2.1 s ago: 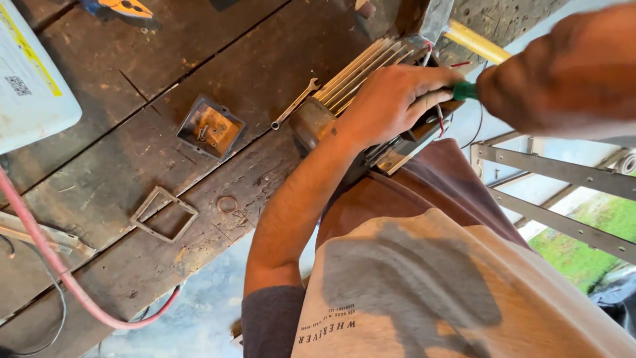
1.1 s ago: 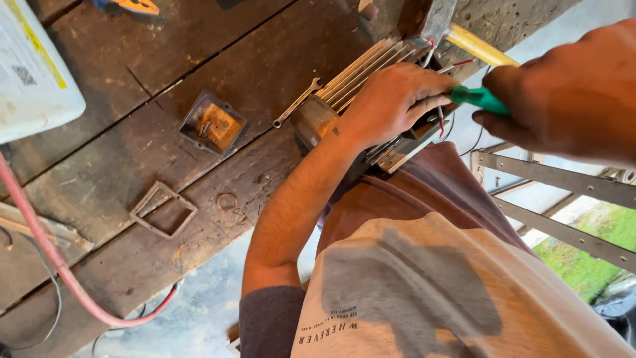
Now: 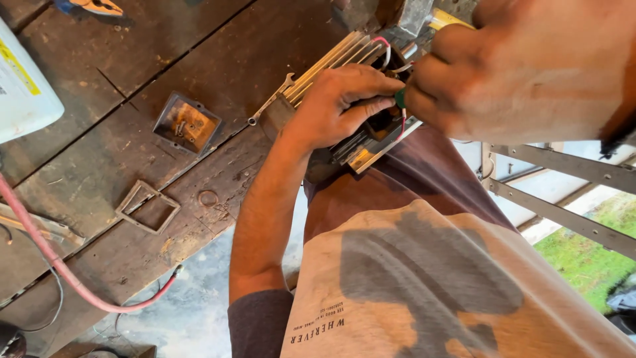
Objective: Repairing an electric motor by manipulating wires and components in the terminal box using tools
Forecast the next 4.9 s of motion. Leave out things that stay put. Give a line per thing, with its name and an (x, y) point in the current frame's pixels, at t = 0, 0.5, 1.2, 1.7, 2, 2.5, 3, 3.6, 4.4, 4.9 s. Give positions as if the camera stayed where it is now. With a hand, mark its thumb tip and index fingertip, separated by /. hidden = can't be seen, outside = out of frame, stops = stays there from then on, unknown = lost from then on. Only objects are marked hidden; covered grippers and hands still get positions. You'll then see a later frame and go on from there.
green-handled screwdriver: (401, 97) (397, 101) (414, 104) (427, 108) (426, 98) (414, 103) (419, 104) (432, 81) (402, 108) (403, 108)
finned electric motor: (343, 99) (342, 101) (338, 100) (337, 112) (342, 113) (341, 110) (347, 112) (345, 103) (342, 105) (340, 103)
right hand: (436, 61)/(462, 85) (415, 100)/(454, 90) (448, 108)/(454, 88) (455, 145)/(455, 121) (440, 124)/(485, 100) (468, 90)/(480, 92) (462, 114)/(463, 101) (425, 105)/(522, 88) (442, 98)/(456, 107) (455, 98)/(466, 106)

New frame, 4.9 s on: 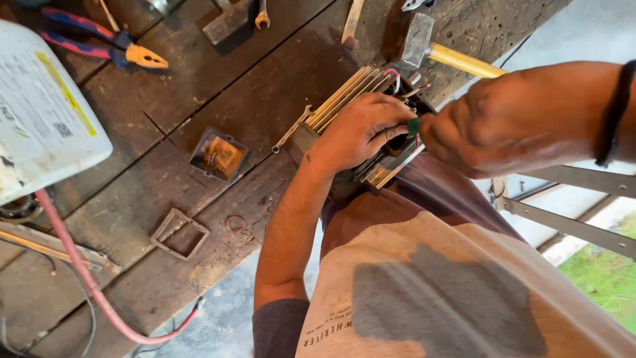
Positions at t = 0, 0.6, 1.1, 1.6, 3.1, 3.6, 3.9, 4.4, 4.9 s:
green-handled screwdriver: (414, 126) (414, 115) (432, 101) outside (377, 6) stops
finned electric motor: (358, 127) (356, 128) (356, 127) (386, 105) (379, 107) (365, 112) (365, 106) (368, 107) (367, 112)
left hand: (408, 130)/(419, 117) (408, 123)/(419, 108) (412, 117)/(426, 101) (409, 124)/(415, 109) (414, 112)/(410, 112) (407, 117)/(400, 124) (408, 116)/(397, 128) (409, 114)/(410, 131) (411, 122)/(412, 129)
right hand: (459, 114)/(469, 120) (442, 106)/(463, 105) (423, 112)/(478, 93) outside (450, 91)/(448, 79) (433, 109)/(442, 101) (427, 114)/(438, 108) (425, 109)/(440, 102) (427, 67)/(424, 55)

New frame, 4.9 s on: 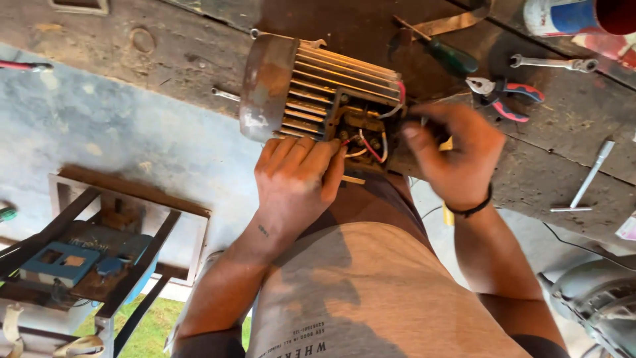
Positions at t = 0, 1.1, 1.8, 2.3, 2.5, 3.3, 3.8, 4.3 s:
finned electric motor: (323, 97) (344, 91) (382, 75) (376, 64) (370, 65) (368, 75) (359, 87) (354, 94)
left hand: (341, 148)/(334, 154) (368, 120)/(380, 111) (390, 124)/(400, 114) (401, 111)/(400, 110) (402, 109)/(410, 105) (394, 140)/(414, 125) (376, 138)/(391, 123) (366, 95)/(361, 93)
right hand: (403, 130)/(412, 119) (380, 161)/(396, 168) (409, 163)/(411, 148) (416, 166)/(402, 153) (413, 157)/(407, 146) (381, 157)/(393, 179) (399, 166)/(401, 171) (386, 174)/(386, 169)

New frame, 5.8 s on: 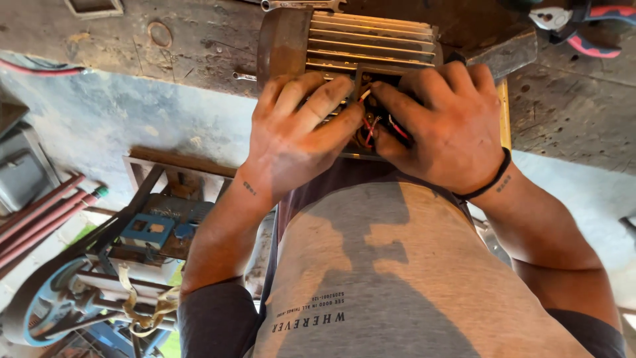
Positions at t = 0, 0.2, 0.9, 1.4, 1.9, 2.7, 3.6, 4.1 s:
finned electric motor: (350, 66) (349, 65) (350, 72) (346, 71) (342, 70) (379, 47) (356, 81) (353, 65)
left hand: (351, 109)/(358, 109) (360, 116)/(365, 113) (361, 128)/(354, 135) (369, 124)/(354, 134) (357, 97)/(367, 90) (523, 61)/(527, 65) (406, 169)/(410, 175) (430, 137)/(431, 131)
right hand: (375, 124)/(374, 82) (374, 131)/(373, 83) (392, 140)/(392, 96) (401, 139)/(403, 106) (425, 146)/(422, 134) (431, 129)/(434, 122) (457, 86)/(461, 83) (466, 111)/(468, 101)

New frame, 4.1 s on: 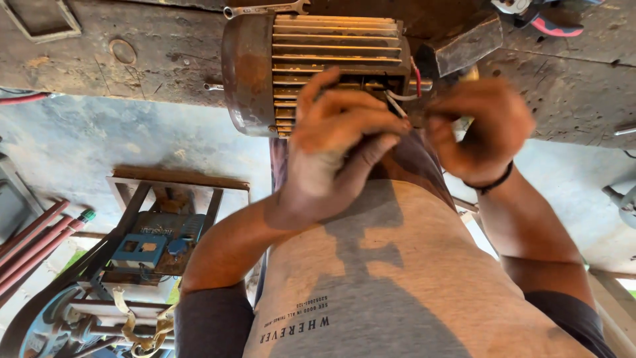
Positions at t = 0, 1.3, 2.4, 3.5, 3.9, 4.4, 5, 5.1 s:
finned electric motor: (316, 75) (319, 74) (330, 69) (335, 78) (379, 88) (407, 110) (408, 101) (391, 105)
left hand: (401, 140)/(401, 135) (366, 124)/(368, 116) (361, 125)/(369, 120) (346, 141)/(349, 133) (352, 163)/(353, 156) (331, 124)/(317, 121) (439, 191)/(449, 191) (446, 183)/(456, 181)
right hand: (436, 109)/(437, 99) (366, 145)/(393, 151) (363, 176)/(373, 135) (361, 163)/(375, 132) (384, 164)/(381, 151) (494, 158)/(473, 138) (622, 98)/(614, 89) (601, 86)/(595, 82)

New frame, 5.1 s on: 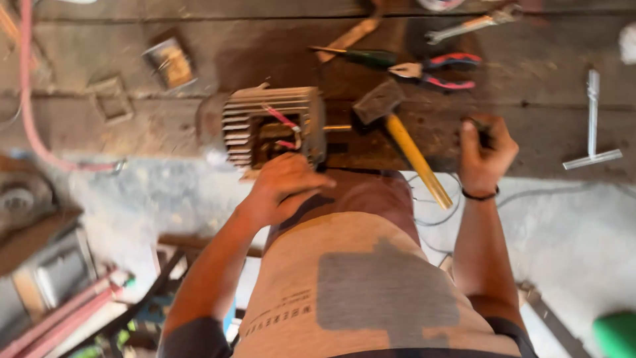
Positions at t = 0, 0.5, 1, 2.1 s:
finned electric motor: (263, 129) (249, 148) (239, 140) (261, 128)
red and black pliers with silver jaws: (435, 72) (435, 72) (437, 86) (361, 203)
left hand: (322, 187)/(330, 186) (246, 195)/(256, 188) (271, 161)/(273, 157) (276, 141)/(281, 131)
right hand: (472, 122)/(470, 120) (450, 87)/(452, 73) (436, 109)/(456, 87) (331, 206)/(337, 204)

